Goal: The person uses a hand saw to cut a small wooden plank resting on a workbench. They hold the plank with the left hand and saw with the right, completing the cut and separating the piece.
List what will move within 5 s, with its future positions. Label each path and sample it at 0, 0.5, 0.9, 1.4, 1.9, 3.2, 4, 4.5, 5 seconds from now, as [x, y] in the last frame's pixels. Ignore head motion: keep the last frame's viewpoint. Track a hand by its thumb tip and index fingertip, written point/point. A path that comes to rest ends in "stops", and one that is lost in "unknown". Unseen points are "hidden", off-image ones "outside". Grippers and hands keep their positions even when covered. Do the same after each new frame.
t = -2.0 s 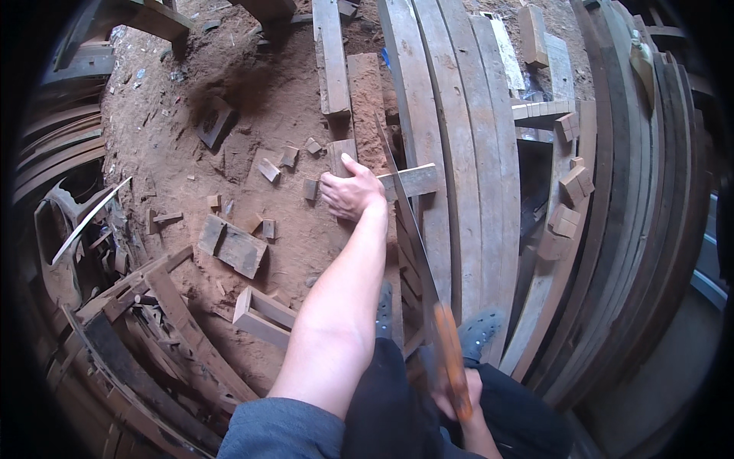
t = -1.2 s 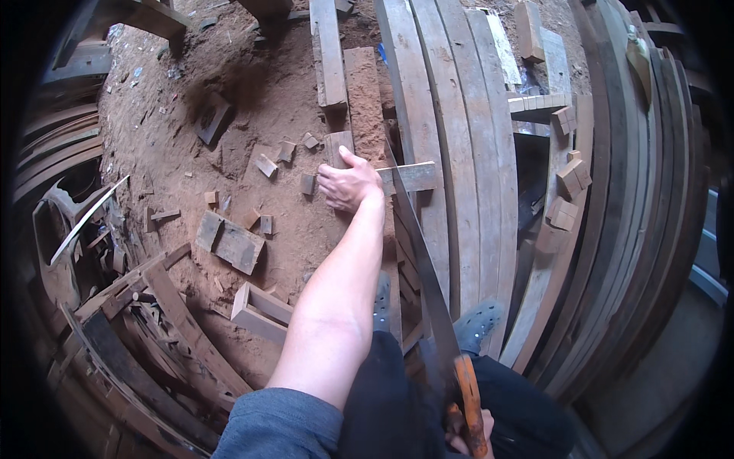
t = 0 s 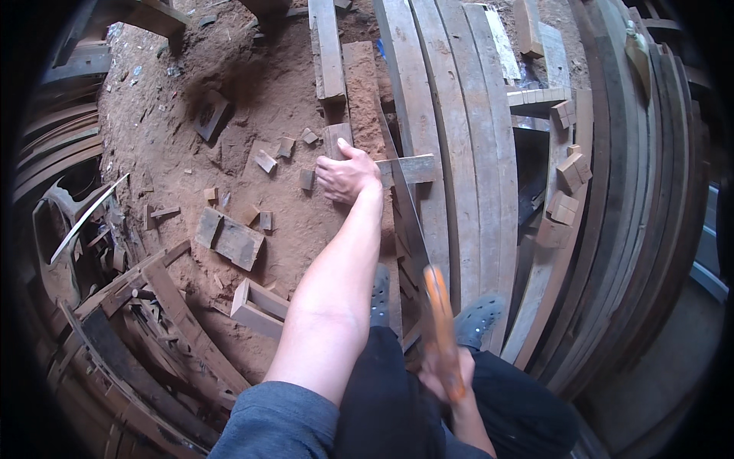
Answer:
hand saw with orange wooden handle: [422, 250] [426, 258] [419, 243] [423, 251] [431, 271] [419, 250] [434, 291] [428, 248] [428, 249]
right hand: [426, 385]/[438, 382] [432, 385]/[444, 384] [423, 383]/[433, 379] [426, 387]/[439, 384] [434, 404]/[444, 400] [422, 385]/[434, 379] [438, 414]/[454, 407] [434, 380]/[445, 373] [431, 376]/[443, 371]

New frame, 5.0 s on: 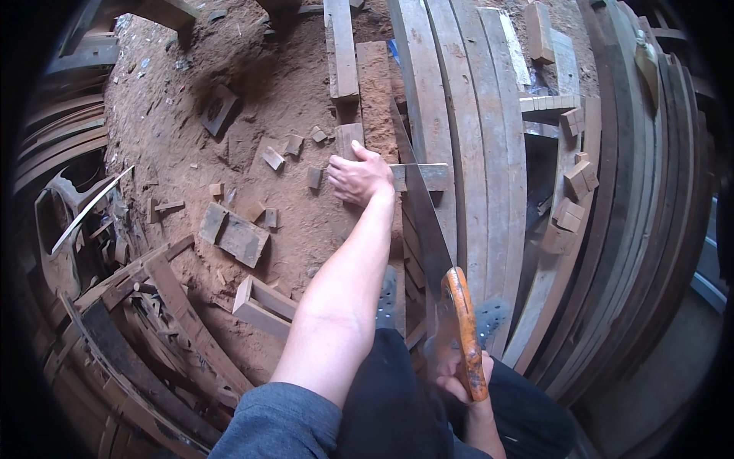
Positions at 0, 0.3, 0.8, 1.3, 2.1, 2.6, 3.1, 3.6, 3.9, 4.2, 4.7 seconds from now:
hand saw with orange wooden handle: [438, 252] [456, 240] [462, 231] [508, 247] [548, 244] [541, 240] [537, 238] [532, 238] stops
small grey wooden plank: [399, 177] [400, 177] [400, 177] [396, 177] [395, 196] [395, 195] [403, 206] [398, 205] [396, 216] [394, 219] [398, 209]
left hand: [355, 144]/[338, 161] [354, 144]/[339, 162] [354, 144]/[340, 162] [382, 168]/[356, 141] [370, 204]/[378, 192] [374, 208]/[378, 192] [382, 219]/[389, 206] [375, 214]/[383, 202] [379, 231]/[386, 217] [377, 234]/[390, 208] [390, 222]/[386, 198]
right hand: [437, 379]/[449, 375] [467, 386]/[481, 373] [479, 380]/[488, 365] [489, 391]/[502, 383] [508, 371]/[523, 362] [500, 367]/[508, 361] [494, 366]/[504, 359] [489, 364]/[499, 359] unknown

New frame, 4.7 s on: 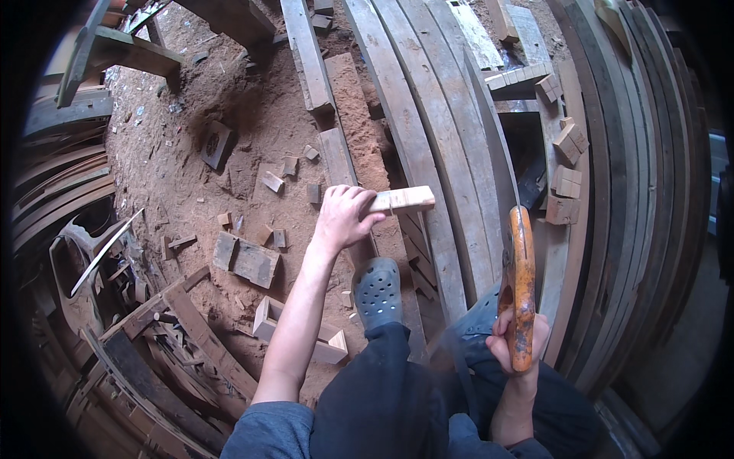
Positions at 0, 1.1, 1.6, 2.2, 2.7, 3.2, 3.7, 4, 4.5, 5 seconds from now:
hand saw with orange wooden handle: [512, 200] [511, 201] [509, 200] [507, 198] [505, 207] [455, 238] [430, 240] [429, 241] stops
small grey wooden plank: [385, 201] [384, 182] stops
left hand: [380, 215]/[373, 193] [365, 206]/[360, 174] [356, 160]/[329, 153] [353, 154]/[316, 159] [347, 146]/[320, 163] stops
right hand: [491, 337]/[500, 332] [491, 337]/[500, 332] [488, 338]/[497, 332] [480, 339]/[493, 333] [494, 325]/[501, 322] [459, 358]/[471, 360] [443, 352]/[456, 357] [442, 352]/[456, 355] [429, 349]/[440, 352] [434, 340]/[444, 345]

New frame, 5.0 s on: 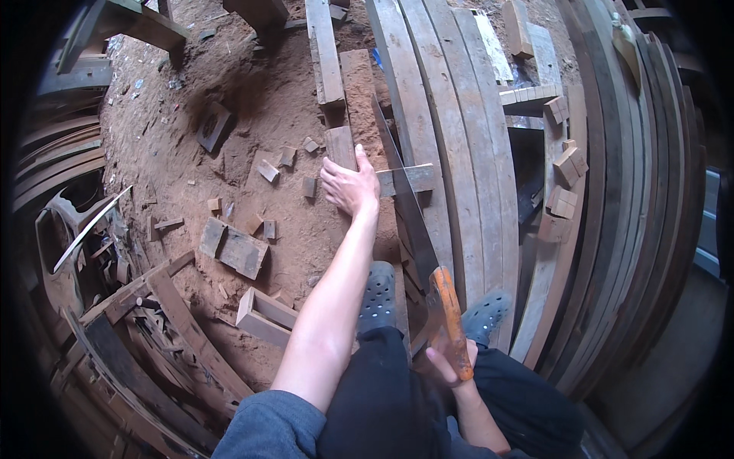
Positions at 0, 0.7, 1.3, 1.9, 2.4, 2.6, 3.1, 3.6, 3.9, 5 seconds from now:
hand saw with orange wooden handle: [425, 252] [420, 254] [420, 239] [431, 272] [442, 299] [433, 287] [421, 262] [419, 252] [438, 301] [420, 252]
left hand: [358, 148]/[322, 161] [357, 171]/[324, 165] stops
right hand: [428, 348]/[437, 353] [418, 363]/[430, 363] [423, 367]/[439, 371] [437, 394]/[449, 388] [443, 405]/[455, 400] [435, 394]/[446, 388] [432, 387]/[445, 385] [429, 380]/[443, 379] [450, 399]/[456, 398] [433, 384]/[446, 383]

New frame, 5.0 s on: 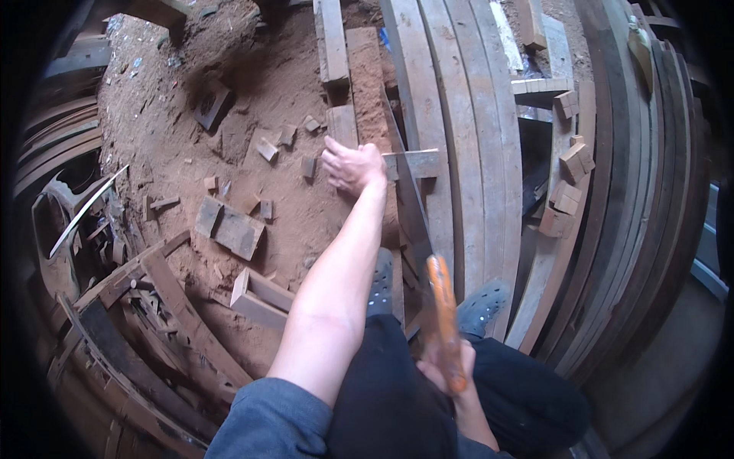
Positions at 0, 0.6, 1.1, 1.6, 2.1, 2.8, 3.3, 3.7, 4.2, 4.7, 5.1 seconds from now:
hand saw with orange wooden handle: [421, 240] [445, 312] [447, 307] [446, 300] [432, 275] [425, 245] [423, 248] [425, 247] [423, 245] [422, 235] [421, 237]
small grey wooden plank: [391, 166] [391, 164] [391, 164] [392, 165] [392, 164] [392, 166] [391, 166] [391, 167] [390, 162] [390, 150] [388, 148]
left hand: [357, 150]/[323, 141] [358, 150]/[324, 140] [358, 150]/[324, 140] [358, 150]/[324, 141] [358, 150]/[324, 140] [357, 151]/[323, 141] [367, 141]/[333, 130] [377, 182]/[370, 153] [381, 173]/[365, 149] [369, 123]/[327, 126] [361, 121]/[322, 132]
right hand: [428, 377]/[441, 376] [443, 417]/[451, 406] [442, 404]/[455, 401] [440, 392]/[448, 382] [441, 391]/[449, 387] [422, 361]/[436, 360] [414, 357]/[427, 357] [418, 357]/[432, 355] [417, 351]/[429, 352] [410, 340]/[421, 342] [412, 341]/[423, 342]

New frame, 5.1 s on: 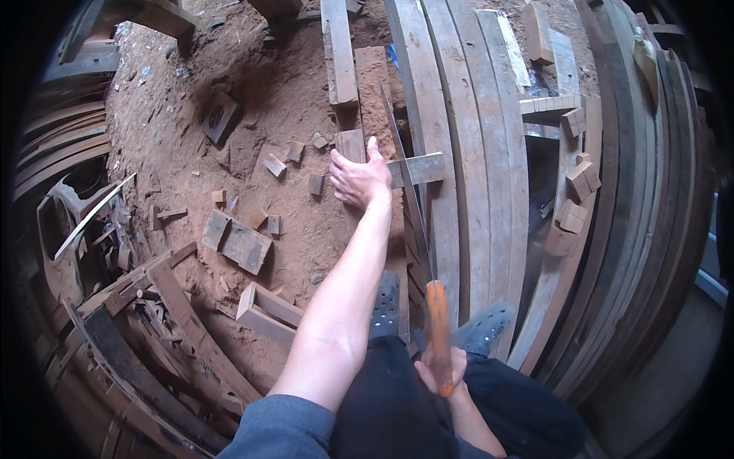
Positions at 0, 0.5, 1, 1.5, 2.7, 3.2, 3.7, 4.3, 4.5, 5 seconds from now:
left hand: [370, 144]/[331, 154] [365, 160]/[329, 155] stops
right hand: [417, 362]/[427, 364] [416, 362]/[433, 352] [414, 364]/[447, 319] [416, 362]/[447, 318] [424, 334]/[454, 296] [418, 337]/[447, 302] [417, 342]/[439, 308] [429, 351]/[449, 319] [424, 355]/[456, 324] [426, 354]/[431, 354]

